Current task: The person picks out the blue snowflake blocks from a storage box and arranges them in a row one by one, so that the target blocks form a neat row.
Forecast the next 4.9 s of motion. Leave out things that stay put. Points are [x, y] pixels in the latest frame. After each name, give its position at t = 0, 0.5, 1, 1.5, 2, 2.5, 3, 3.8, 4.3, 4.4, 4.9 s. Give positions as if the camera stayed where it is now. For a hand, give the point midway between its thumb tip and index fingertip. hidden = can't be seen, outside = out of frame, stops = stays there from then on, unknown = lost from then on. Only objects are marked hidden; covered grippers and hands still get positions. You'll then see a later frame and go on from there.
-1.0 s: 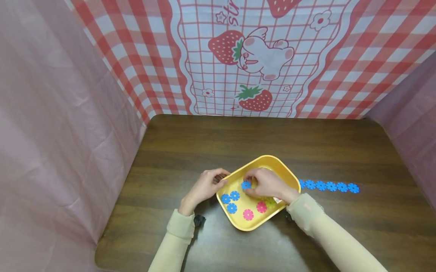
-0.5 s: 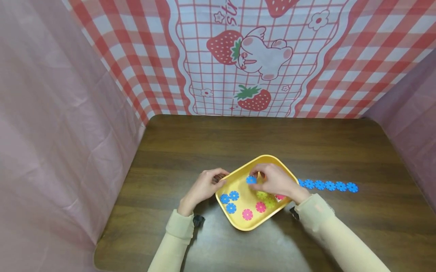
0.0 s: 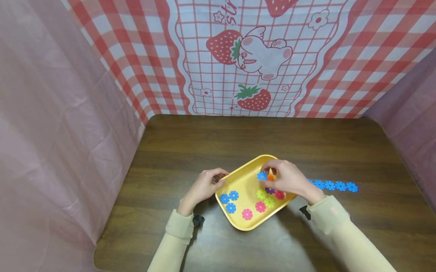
blue snowflake block: [262, 176] [275, 174] [291, 172] [304, 173] [317, 174] [331, 176] [347, 177] [363, 184] stops
right hand: [264, 178] [277, 175] [292, 173] [305, 173] [317, 174] [332, 176] [349, 177] [364, 183] stops

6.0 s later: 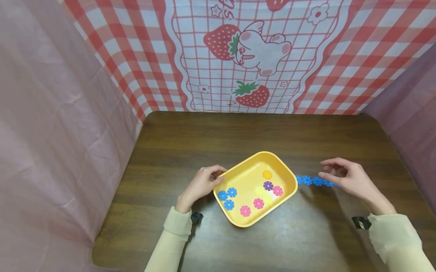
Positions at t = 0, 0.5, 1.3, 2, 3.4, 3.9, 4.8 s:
blue snowflake block: [232, 193] [232, 193] [232, 193] [232, 193] [234, 191] [241, 183] [264, 173]
right hand: [323, 170] [288, 172] [251, 182] [237, 191] [237, 191] [244, 185] [267, 175]

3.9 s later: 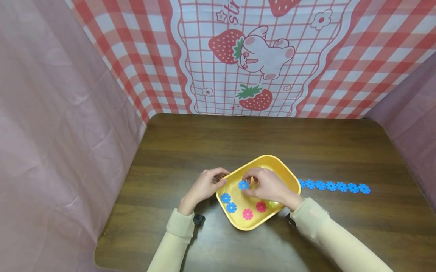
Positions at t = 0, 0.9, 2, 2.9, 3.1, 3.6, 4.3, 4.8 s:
blue snowflake block: [244, 185] [267, 176] [304, 173] [338, 177] [346, 176] [362, 178] [376, 185] [376, 187]
right hand: [247, 187] [270, 178] [306, 174] [340, 177] [347, 176] [364, 177] [378, 185] [378, 187]

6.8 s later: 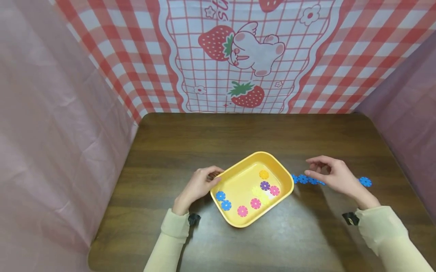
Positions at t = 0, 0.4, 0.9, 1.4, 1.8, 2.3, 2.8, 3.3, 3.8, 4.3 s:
blue snowflake block: [226, 206] [226, 206] [226, 206] [226, 206] [226, 206] [226, 206] [228, 204] [234, 194] [242, 188] [255, 180]
right hand: [309, 168] [281, 173] [254, 182] [237, 198] [229, 205] [228, 206] [229, 205] [235, 196] [243, 191] [258, 183]

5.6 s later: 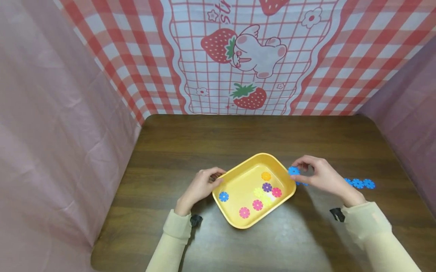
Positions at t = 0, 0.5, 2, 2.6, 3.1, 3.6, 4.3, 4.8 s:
blue snowflake block: [294, 172] [311, 172] [362, 174] [376, 180] [381, 183] stops
right hand: [295, 174] [311, 172] [362, 174] [376, 178] [381, 181] [381, 181] [374, 178] [338, 168]

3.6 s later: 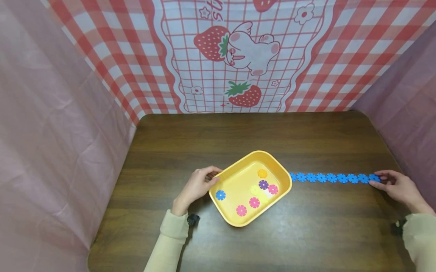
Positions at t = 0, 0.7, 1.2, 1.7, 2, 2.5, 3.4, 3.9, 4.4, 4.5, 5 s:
right hand: [376, 176] [369, 173] [333, 164] [307, 163] [293, 165] [262, 175] [229, 191] [224, 194] [223, 196] [224, 196] [228, 192]

